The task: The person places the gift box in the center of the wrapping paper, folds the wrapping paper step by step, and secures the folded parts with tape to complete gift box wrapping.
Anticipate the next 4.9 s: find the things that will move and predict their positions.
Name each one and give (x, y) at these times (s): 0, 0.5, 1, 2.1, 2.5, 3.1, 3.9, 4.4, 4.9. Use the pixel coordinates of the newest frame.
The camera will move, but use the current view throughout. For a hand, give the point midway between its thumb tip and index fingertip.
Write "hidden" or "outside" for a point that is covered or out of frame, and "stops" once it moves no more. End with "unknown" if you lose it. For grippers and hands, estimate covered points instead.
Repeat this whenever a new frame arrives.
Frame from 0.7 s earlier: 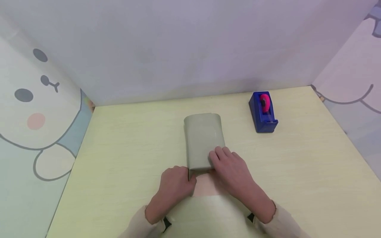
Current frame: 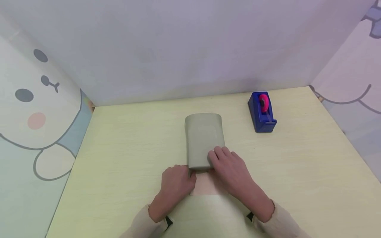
left hand: (189, 180) (186, 170) (198, 168) (208, 163) (211, 164) stops
right hand: (214, 167) (214, 167) (219, 163) (213, 181) (211, 183) (207, 183) (198, 187) (198, 184) (200, 180)

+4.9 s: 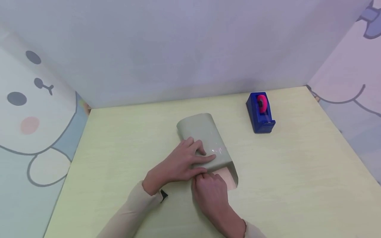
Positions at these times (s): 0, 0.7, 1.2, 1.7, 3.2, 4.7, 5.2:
left hand: (211, 167) (211, 168) (193, 177) (195, 176) (201, 170) (215, 163) (213, 164)
right hand: (199, 183) (199, 185) (200, 192) (201, 198) (211, 180) (218, 181) (219, 187)

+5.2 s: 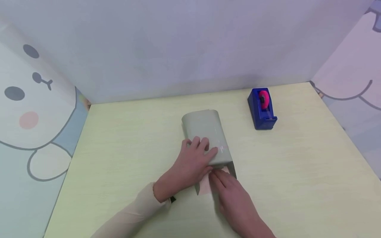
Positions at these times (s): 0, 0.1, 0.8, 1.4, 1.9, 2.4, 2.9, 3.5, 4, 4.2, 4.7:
right hand: (219, 184) (218, 186) (218, 183) (221, 180) (216, 183) (214, 182) (217, 184) (241, 182) (237, 183) (235, 184) (238, 175)

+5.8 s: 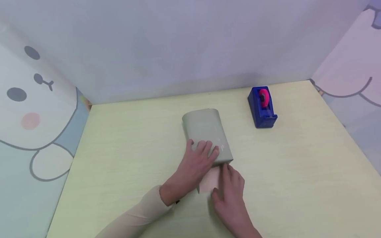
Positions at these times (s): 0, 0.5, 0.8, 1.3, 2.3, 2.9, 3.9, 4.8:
left hand: (209, 156) (215, 160) (216, 157) (214, 155) (219, 158) stops
right hand: (220, 178) (218, 179) (224, 178) (225, 176) (218, 181) (213, 189) (225, 181) (219, 186)

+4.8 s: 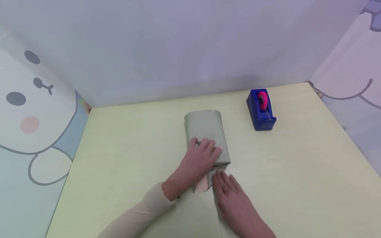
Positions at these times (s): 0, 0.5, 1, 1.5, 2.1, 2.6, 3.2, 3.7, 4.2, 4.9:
left hand: (215, 160) (212, 156) (214, 161) (214, 161) (214, 155) (213, 155) (212, 153) stops
right hand: (218, 189) (217, 190) (225, 186) (217, 193) (217, 190) (229, 179) (229, 163) (230, 164) stops

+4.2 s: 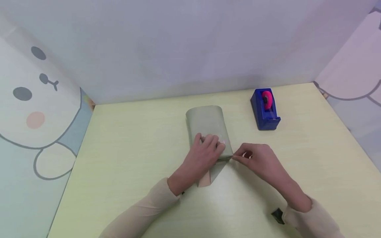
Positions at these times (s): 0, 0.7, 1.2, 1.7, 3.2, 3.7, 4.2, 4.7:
left hand: (216, 151) (215, 151) (215, 152) (201, 155) (201, 160) (201, 164) stops
right hand: (236, 161) (235, 164) (225, 171) (223, 173) (201, 180) (206, 180) (205, 187) (208, 182)

